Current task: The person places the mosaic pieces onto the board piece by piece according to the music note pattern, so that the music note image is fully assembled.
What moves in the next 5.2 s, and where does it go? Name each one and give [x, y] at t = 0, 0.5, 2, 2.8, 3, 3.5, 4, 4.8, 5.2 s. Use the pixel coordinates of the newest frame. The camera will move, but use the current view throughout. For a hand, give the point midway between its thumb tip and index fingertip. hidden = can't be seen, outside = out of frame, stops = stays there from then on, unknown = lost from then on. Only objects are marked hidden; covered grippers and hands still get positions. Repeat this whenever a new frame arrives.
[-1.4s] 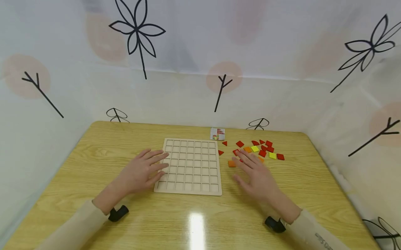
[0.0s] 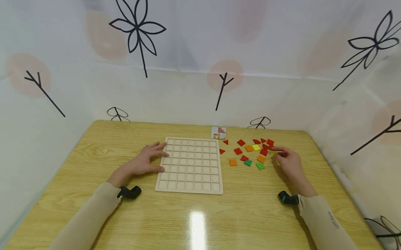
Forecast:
red square mosaic tile: [264, 152] [264, 152] [264, 149] [229, 142] [216, 143] [196, 143] [191, 143] stops
right hand: [280, 152] [275, 153] [270, 151] [234, 143] [222, 144] [203, 144] [197, 144] stops

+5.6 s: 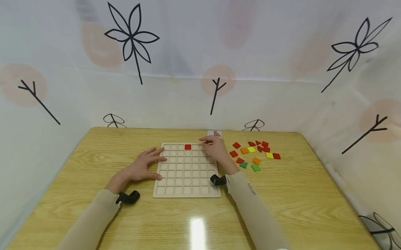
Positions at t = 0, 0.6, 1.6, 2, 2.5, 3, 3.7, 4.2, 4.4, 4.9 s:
red triangle mosaic tile: [222, 145] [222, 145] [224, 144] [225, 143] [220, 143] [203, 143] [195, 145] stops
right hand: [206, 142] [231, 142] [229, 145] [229, 145] [223, 143] [206, 142] [198, 146] stops

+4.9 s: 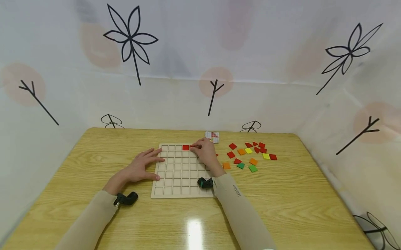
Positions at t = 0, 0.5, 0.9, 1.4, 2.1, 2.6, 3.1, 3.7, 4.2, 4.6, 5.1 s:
red square mosaic tile: [231, 155] [231, 155] [231, 155] [231, 155] [230, 155] [233, 153] [230, 151] [214, 150] [198, 149] [189, 150] [185, 153]
right hand: [196, 148] [204, 143] [224, 144] [238, 153] [236, 155] [236, 155] [234, 151] [218, 150] [204, 150] [195, 151] [191, 154]

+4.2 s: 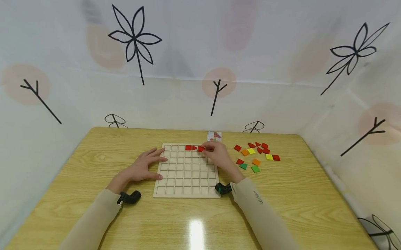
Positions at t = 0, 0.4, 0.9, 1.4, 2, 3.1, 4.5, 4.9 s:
red square mosaic tile: [201, 149] [192, 149] [188, 152] stops
right hand: [207, 150] [198, 151] [194, 154] [194, 154] [194, 155] [220, 145] [242, 149] [243, 149]

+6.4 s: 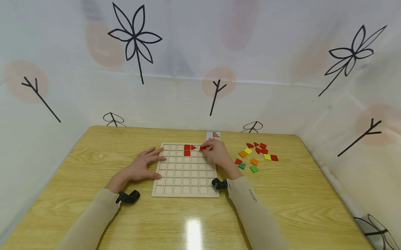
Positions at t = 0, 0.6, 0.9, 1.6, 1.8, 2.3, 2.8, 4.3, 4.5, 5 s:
red square mosaic tile: [203, 148] [194, 152] stops
right hand: [207, 150] [200, 154] [199, 154] [203, 152] [212, 149] [242, 147] [225, 154] [223, 155] [221, 155] [219, 152]

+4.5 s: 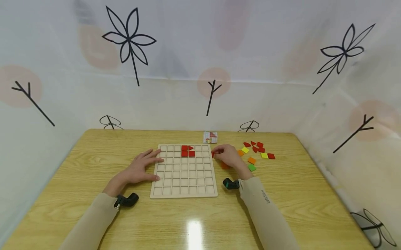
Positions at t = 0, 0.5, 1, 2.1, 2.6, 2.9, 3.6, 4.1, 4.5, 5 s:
red triangle mosaic tile: [214, 153] [211, 151] [200, 153] stops
red square mosaic tile: [271, 156] [271, 156] [271, 156] [271, 156] [271, 156] [271, 156] [271, 156] [272, 155] [273, 155] [256, 150]
right hand: [219, 155] [216, 152] [204, 152] [209, 151] [249, 146] [275, 150] [278, 156] [280, 155] [281, 154] [263, 152]

